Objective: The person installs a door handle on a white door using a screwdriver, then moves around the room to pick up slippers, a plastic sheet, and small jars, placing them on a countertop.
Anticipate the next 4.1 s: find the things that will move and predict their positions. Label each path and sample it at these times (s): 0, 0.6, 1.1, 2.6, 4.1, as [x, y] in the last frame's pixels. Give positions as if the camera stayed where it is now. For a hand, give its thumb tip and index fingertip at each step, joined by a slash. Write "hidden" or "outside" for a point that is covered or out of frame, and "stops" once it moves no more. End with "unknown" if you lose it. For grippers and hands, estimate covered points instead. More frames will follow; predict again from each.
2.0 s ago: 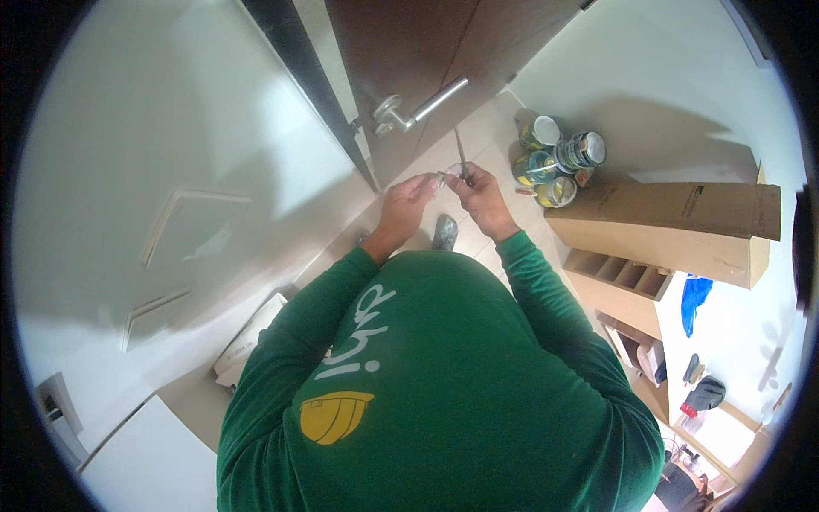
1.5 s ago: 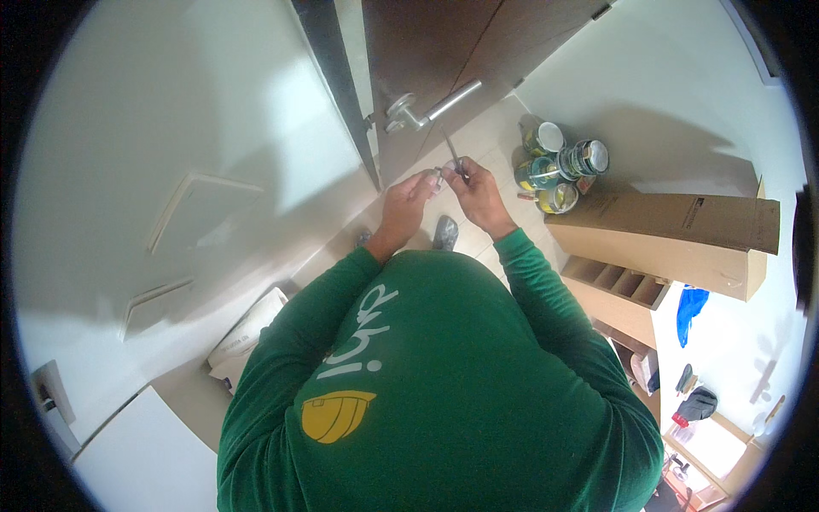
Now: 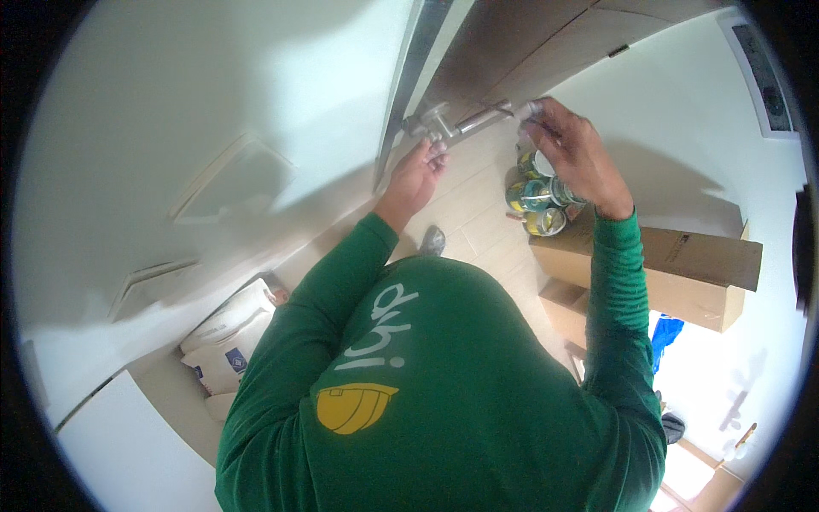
screwdriver: [514, 114] [466, 109] [464, 110] [467, 111] [495, 108]
right hand: [532, 131]/[532, 118] [477, 104]/[474, 100] [476, 106]/[474, 98] [478, 112]/[479, 106] [516, 115]/[516, 115]

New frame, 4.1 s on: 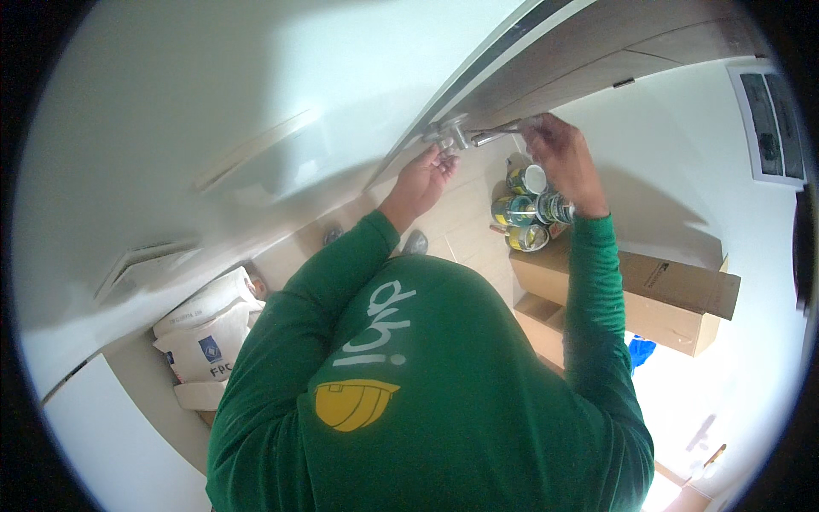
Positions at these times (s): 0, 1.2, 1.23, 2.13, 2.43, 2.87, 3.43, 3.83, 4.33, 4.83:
screwdriver: [511, 125] [480, 124] [480, 129] [473, 123] stops
right hand: [530, 135]/[529, 135] [494, 125]/[498, 124] [493, 126]/[497, 124] [484, 121]/[488, 118] [486, 120]/[489, 121] [484, 118]/[487, 116] [485, 118]/[488, 119] stops

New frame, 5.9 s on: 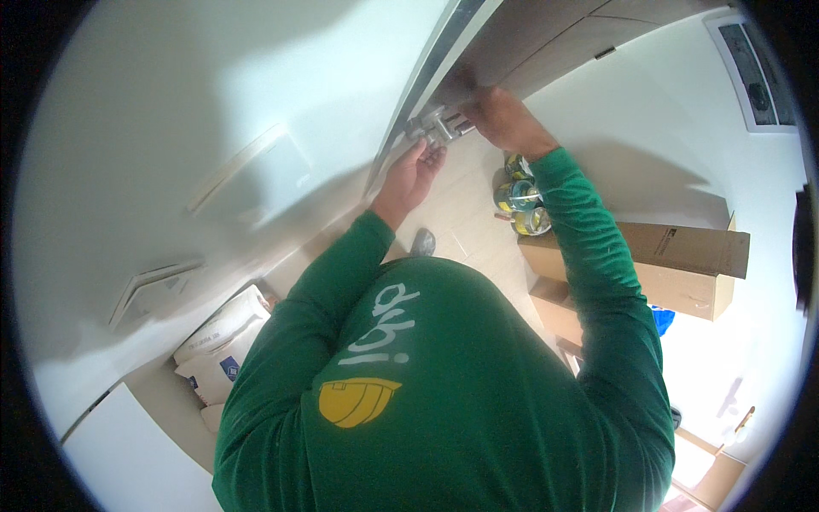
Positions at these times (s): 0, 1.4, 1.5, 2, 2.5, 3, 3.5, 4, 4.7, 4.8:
screwdriver: [457, 114] [565, 136] [567, 136] [575, 151] [580, 157] [565, 149] [567, 153] [562, 170] [459, 123] [462, 123]
dark brown door with lever handle: [525, 49] [525, 49] [525, 49] [525, 49] [525, 49] [525, 49] [525, 49] [525, 49] [511, 81] [514, 77]
left hand: [419, 139]/[428, 138] [419, 139]/[433, 142] [422, 136]/[431, 140] [417, 143]/[438, 142] [423, 138]/[428, 139] [426, 142]/[430, 144] [437, 147]/[438, 144] [411, 143]/[425, 143] [424, 141]/[424, 143] [423, 140]/[424, 144]
right hand: [462, 110]/[473, 112] [589, 139]/[583, 158] [592, 139]/[585, 158] [598, 158]/[593, 177] [603, 165]/[596, 179] [586, 154]/[583, 171] [590, 159]/[584, 173] [574, 170]/[567, 180] [452, 129]/[458, 120] [452, 127]/[453, 123]

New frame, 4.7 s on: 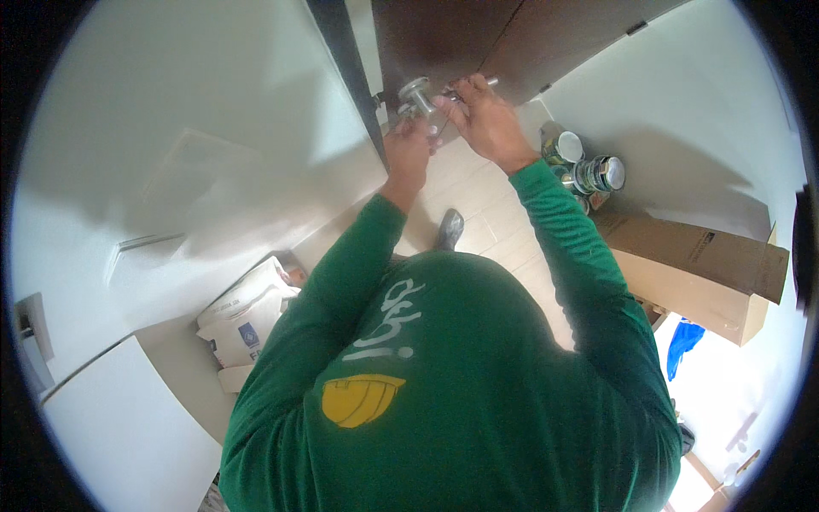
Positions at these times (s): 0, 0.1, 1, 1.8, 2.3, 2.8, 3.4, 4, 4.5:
screwdriver: [453, 96] [457, 96] [494, 138] [499, 137] [510, 140] [531, 185] [464, 234] [476, 253] [493, 259]
small metal thumb-turn knob: [408, 113] [409, 113] [442, 146] [455, 142] [465, 148] [463, 152] [477, 167] [517, 241] [533, 219]
dark brown door with lever handle: [476, 41] [481, 36] [512, 56] [527, 54] [513, 67] [529, 66] [499, 124] [570, 150] [680, 61]
left hand: [425, 116]/[427, 120] [424, 116]/[427, 120] [442, 154]/[462, 151] [456, 149]/[469, 147] [461, 155]/[479, 152] [463, 162]/[474, 160] [473, 175]/[483, 176] [463, 215]/[468, 225] [563, 243]/[557, 245]
right hand: [443, 102]/[454, 93] [443, 101]/[450, 97] [478, 146]/[484, 131] [486, 145]/[493, 129] [503, 142]/[506, 128] [532, 181]/[526, 187] [460, 248]/[470, 235] [485, 278]/[492, 259] [478, 277]/[477, 262]

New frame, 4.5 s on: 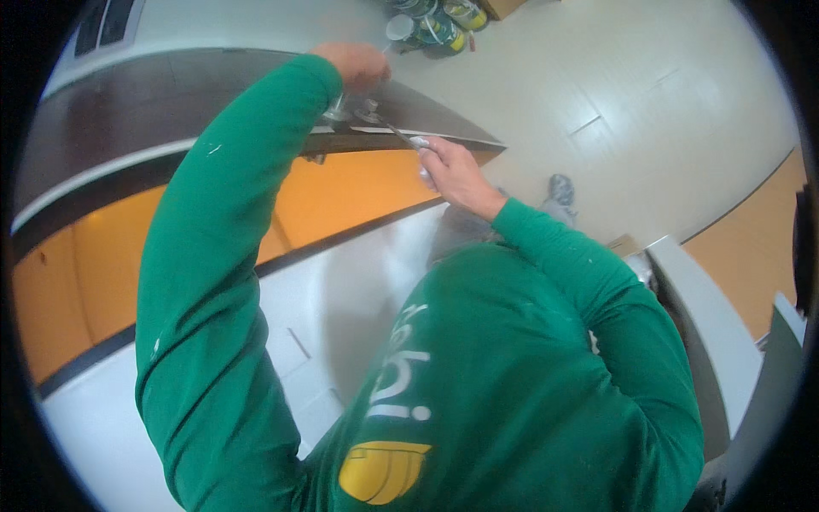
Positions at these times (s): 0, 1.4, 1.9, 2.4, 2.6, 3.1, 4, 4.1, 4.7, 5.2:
screwdriver: [406, 138] [387, 129] [384, 127] [388, 125] [389, 124] [390, 122] [386, 120] [386, 121] [392, 125] [384, 121]
dark brown door with lever handle: [173, 115] [260, 109] [262, 109] stops
left hand: [367, 74]/[387, 68] [356, 108]/[362, 111] [359, 109]/[361, 110] [361, 107]/[365, 108] [362, 105]/[366, 107] [363, 103]/[367, 105] [363, 102]/[369, 104] [364, 102]/[368, 104] [360, 106]/[368, 104] [359, 102]/[358, 106]
right hand: [426, 152]/[418, 152] [398, 145]/[401, 142] [397, 145]/[397, 138] [399, 145]/[402, 133] [399, 144]/[401, 132] [403, 142]/[404, 130] [397, 136]/[405, 131] [399, 140]/[406, 134] [398, 132]/[403, 132] [393, 130]/[394, 132]

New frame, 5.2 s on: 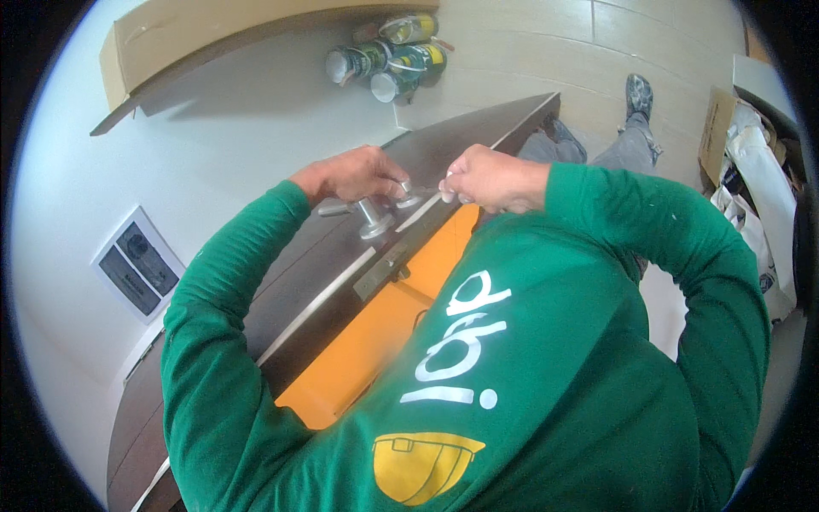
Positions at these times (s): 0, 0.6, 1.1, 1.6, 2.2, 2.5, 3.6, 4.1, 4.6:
screwdriver: [435, 191] [435, 190] [432, 190] [435, 186] [426, 188] [447, 176] [575, 118] [586, 118] [598, 121]
left hand: [398, 192]/[402, 195] [402, 198]/[409, 193] [403, 196]/[411, 192] [399, 195]/[408, 190] [401, 193]/[411, 186] [412, 194]/[408, 192] [397, 193]/[401, 183] [414, 184]/[386, 200] [396, 190]/[390, 190]
right hand: [449, 194]/[453, 192] [456, 197]/[459, 189] [455, 195]/[456, 187] [461, 193]/[461, 183] [448, 197]/[443, 180] [474, 167]/[476, 170] [584, 120]/[584, 127] [593, 120]/[595, 124] [604, 122]/[606, 127]

